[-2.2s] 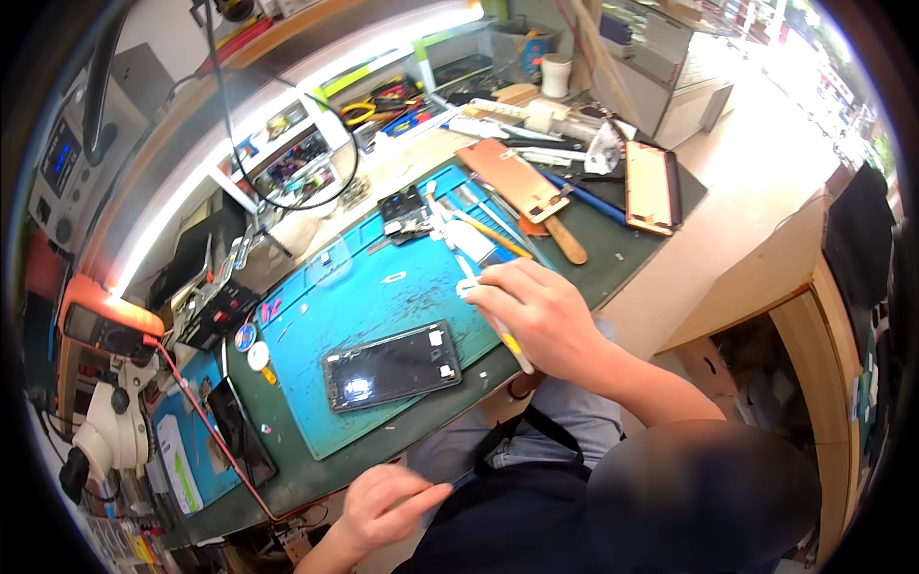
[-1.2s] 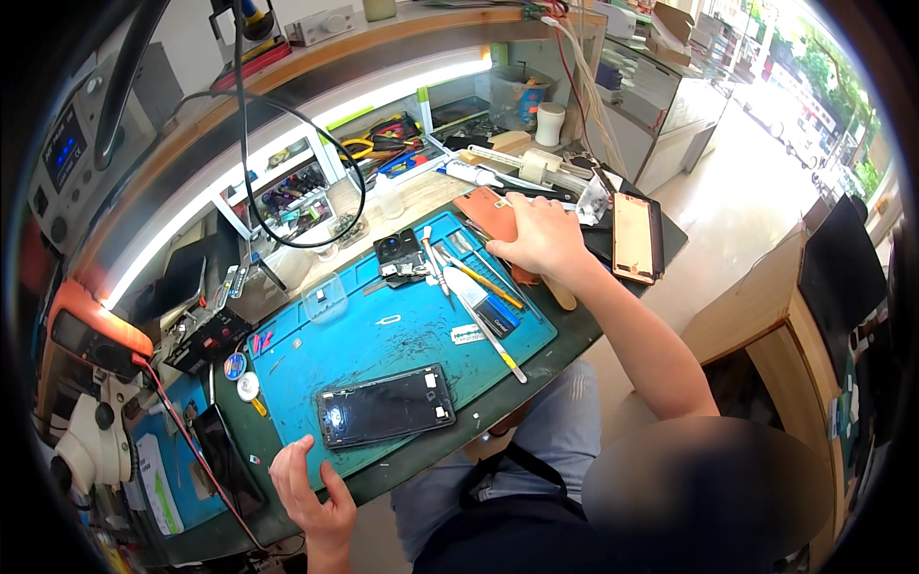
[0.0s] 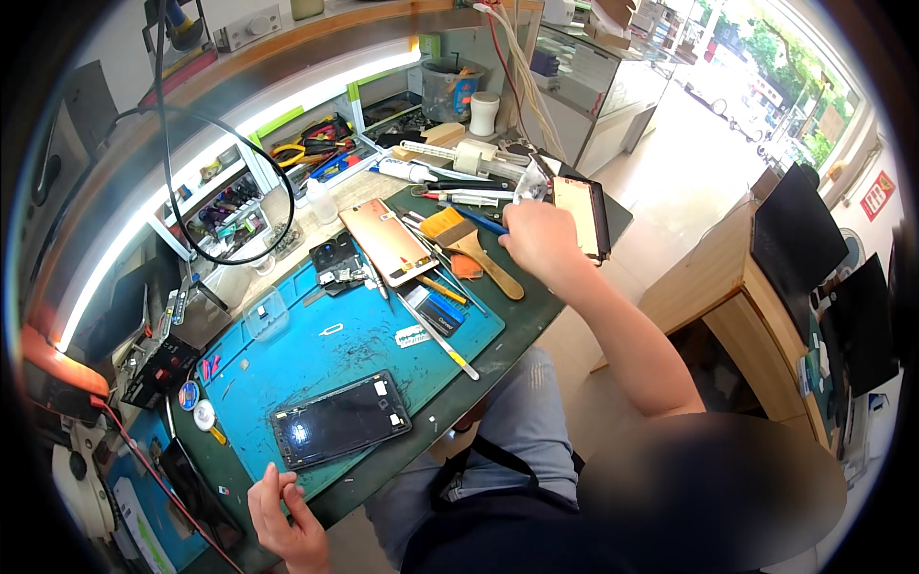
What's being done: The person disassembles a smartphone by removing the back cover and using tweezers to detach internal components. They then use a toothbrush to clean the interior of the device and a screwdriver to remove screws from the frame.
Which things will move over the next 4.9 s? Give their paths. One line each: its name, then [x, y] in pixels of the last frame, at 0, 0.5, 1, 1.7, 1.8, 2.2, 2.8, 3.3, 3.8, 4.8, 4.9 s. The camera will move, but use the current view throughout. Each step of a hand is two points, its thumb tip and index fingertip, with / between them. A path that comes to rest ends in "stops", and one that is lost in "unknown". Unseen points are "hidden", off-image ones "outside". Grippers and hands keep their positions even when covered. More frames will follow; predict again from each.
black smartphone frame: [340, 419] [340, 419] [334, 436] [347, 454] [346, 458] [333, 445] [299, 415] [277, 419] [254, 424] [219, 453] [219, 453]
blue toothbrush: [495, 228] [518, 255] [466, 362] [419, 428] [447, 330] [386, 412] [352, 464] [381, 526] [385, 462] [406, 427] [419, 463]
left hand: [288, 485]/[267, 463] [334, 450]/[301, 395] [331, 458]/[318, 429] [349, 471]/[347, 444] [348, 473]/[346, 448] [332, 452]/[331, 403] [249, 394]/[310, 362] [234, 399]/[281, 357] [209, 420]/[245, 359] [183, 478]/[187, 388] [180, 478]/[191, 389]
right hand: [502, 234]/[515, 229] [510, 254]/[502, 231] [506, 382]/[474, 353] [465, 434]/[411, 419] [477, 398]/[432, 365] [446, 415]/[395, 393] [421, 452]/[361, 453] [432, 477]/[377, 484] [437, 483]/[385, 484] [450, 468]/[409, 453] [455, 471]/[420, 459]

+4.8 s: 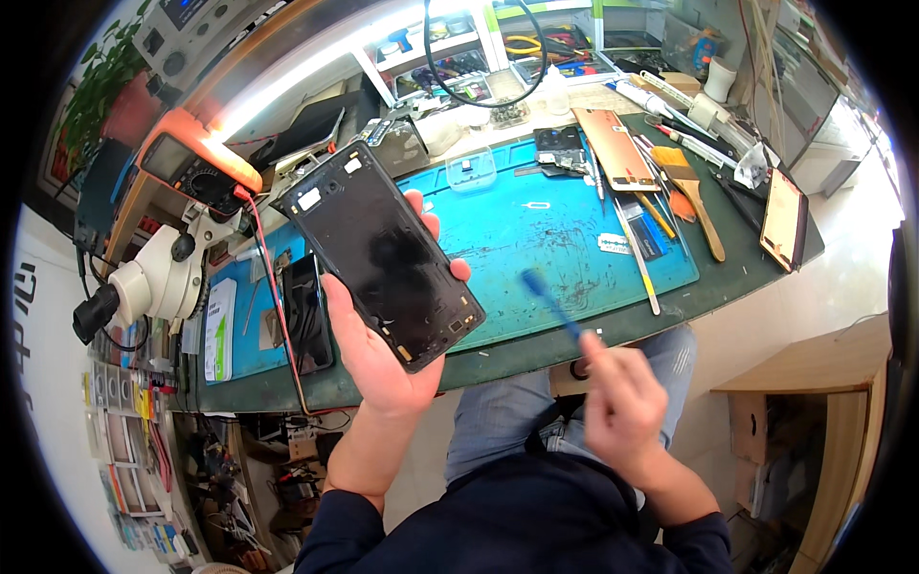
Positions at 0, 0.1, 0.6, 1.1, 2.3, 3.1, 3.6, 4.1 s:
black smartphone frame: [383, 254] [382, 255] [423, 273] [474, 315] [492, 452] [501, 441] [509, 410] [508, 403]
blue toothbrush: [573, 327] [568, 368] [569, 387] [585, 313] [634, 354] [587, 391] [530, 442] [540, 430]
left hand: [314, 275]/[366, 195] [309, 275]/[369, 198] [378, 277]/[423, 215] [460, 339]/[475, 261] [481, 484]/[485, 401] [493, 472]/[495, 388] [411, 385]/[506, 354] [449, 379]/[511, 349]
right hand: [582, 393]/[564, 354] [587, 397]/[575, 363] [608, 408]/[584, 382] [621, 351]/[597, 314] [652, 406]/[635, 371] [626, 423]/[598, 391] [585, 461]/[543, 437] [587, 463]/[547, 444]

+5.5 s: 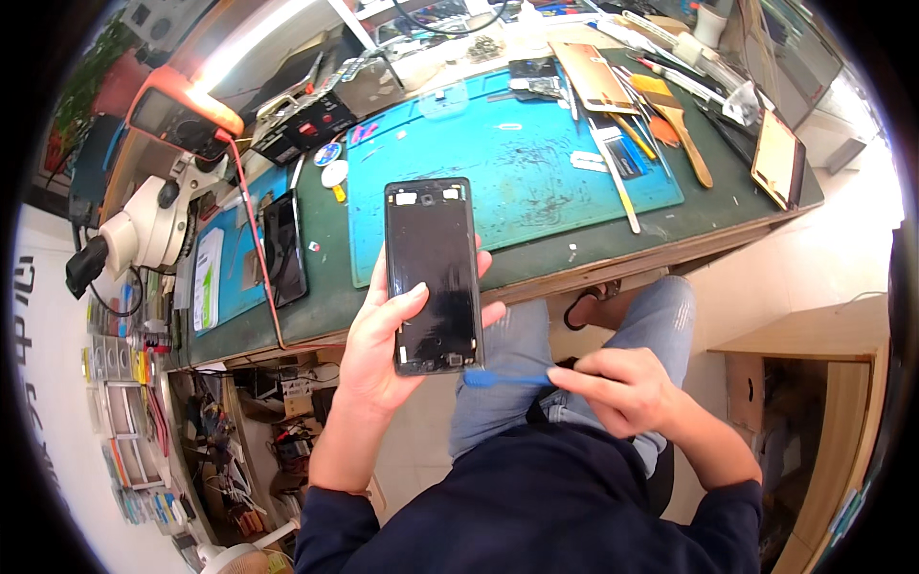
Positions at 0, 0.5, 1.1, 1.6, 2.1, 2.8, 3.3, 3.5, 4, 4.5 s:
black smartphone frame: [434, 276] [394, 261] [370, 260] [359, 260] [364, 258] [358, 272] [369, 309] [370, 300] [380, 282] [414, 272]
blue toothbrush: [543, 380] [524, 353] [537, 360] [516, 381] [523, 368] [512, 326] [486, 320] [490, 316] [568, 305] [595, 295]
left hand: [425, 286]/[420, 217] [401, 279]/[357, 211] [385, 282]/[315, 217] [390, 299]/[294, 235] [394, 291]/[297, 231] [416, 313]/[281, 271] [433, 333]/[305, 288] [431, 327]/[299, 302] [418, 315]/[297, 273] [422, 307]/[358, 229]
right hand: [592, 390]/[551, 369] [562, 390]/[533, 352] [574, 388]/[550, 357] [559, 404]/[529, 371] [562, 404]/[533, 366] [467, 387]/[476, 365] [472, 368]/[481, 370] [477, 365]/[483, 362] [523, 348]/[526, 360] [546, 332]/[536, 308]

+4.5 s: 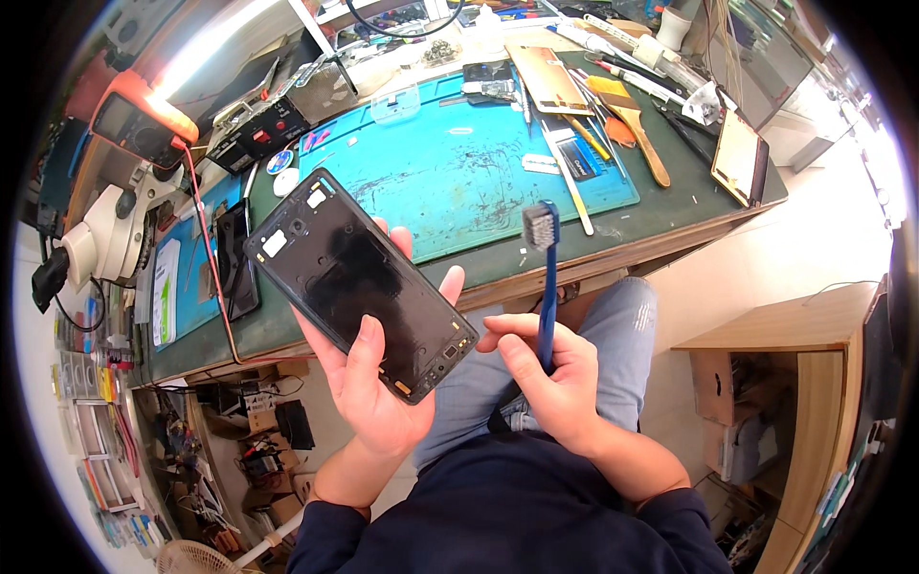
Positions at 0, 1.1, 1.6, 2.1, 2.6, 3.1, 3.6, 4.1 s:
black smartphone frame: [360, 283] [371, 234] [390, 254] [335, 284] [334, 304] [280, 312] [217, 327] [372, 230]
blue toothbrush: [549, 301] [665, 129] [672, 154] stops
wooden-handled paintbrush: [633, 123] [633, 123] [633, 123] [633, 123] [642, 120] [409, 180] [316, 357] [656, 87]
left hand: [368, 319]/[304, 239] [329, 259]/[335, 246] [321, 285]/[345, 290] [254, 320]/[278, 316] [250, 334]/[273, 333] [204, 360]/[221, 352] [171, 392]/[179, 380] [288, 269]/[311, 270]
right hand: [500, 340]/[489, 316] [685, 174]/[686, 148] [487, 172]/[466, 142] [614, 325]/[593, 297] [665, 172]/[674, 150] [484, 217]/[451, 188] [451, 328]/[381, 317] [700, 144]/[690, 114]

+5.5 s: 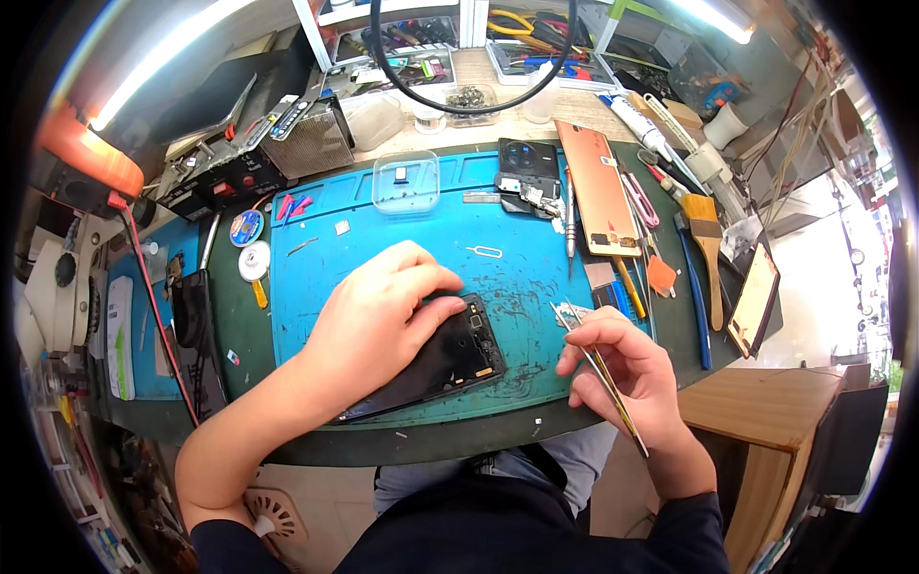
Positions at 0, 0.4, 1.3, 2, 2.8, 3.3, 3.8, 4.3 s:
metal tweezers with yellow band: [602, 377] [614, 383] [599, 382] [596, 388] [600, 388] [557, 376] [565, 361] [572, 355]
left hand: [448, 305]/[453, 288] [448, 293]/[442, 294] [447, 495]/[464, 476] [426, 316]/[421, 306] [451, 487]/[462, 467] [441, 421]/[466, 353] [438, 418]/[457, 370] [112, 407]/[101, 401]
right hand: [573, 383]/[560, 339] [577, 383]/[572, 354] [571, 393]/[564, 361] [557, 397]/[560, 363] [554, 398]/[558, 361] [519, 387]/[512, 359] [599, 337]/[580, 306] [628, 313]/[616, 285]

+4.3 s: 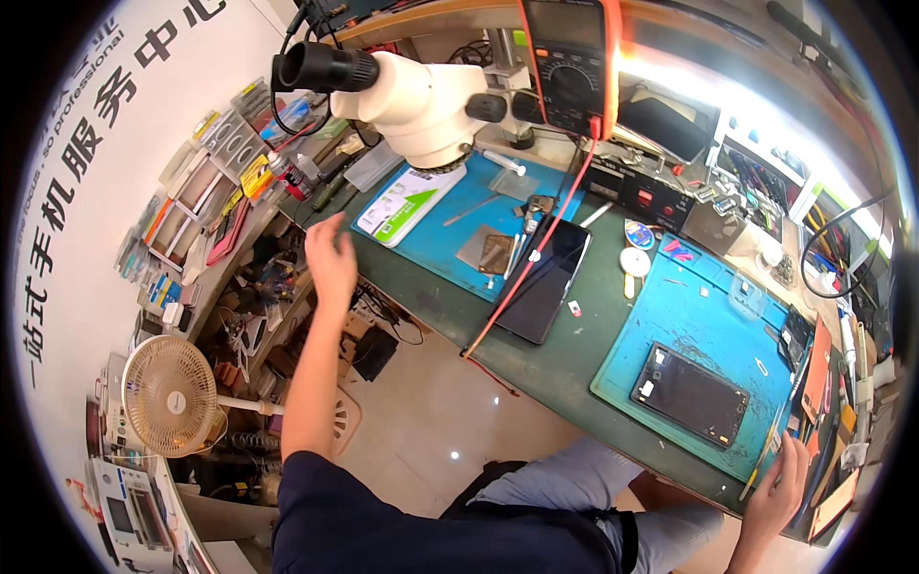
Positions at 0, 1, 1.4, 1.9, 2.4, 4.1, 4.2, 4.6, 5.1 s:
green corded electric screwdriver tool: [327, 191] [431, 392] [719, 528] [782, 481] [756, 504] [774, 469] stops
left hand: [343, 228]/[337, 215] [436, 406]/[426, 369] [646, 549]/[695, 499] [662, 429]/[710, 387] [676, 457]/[695, 454] [678, 486]/[697, 424] stops
right hand: [783, 460]/[789, 438] [640, 507]/[654, 482] [695, 531]/[717, 500] [760, 510]/[786, 460] [741, 530]/[751, 493] [767, 500]/[774, 461] stops

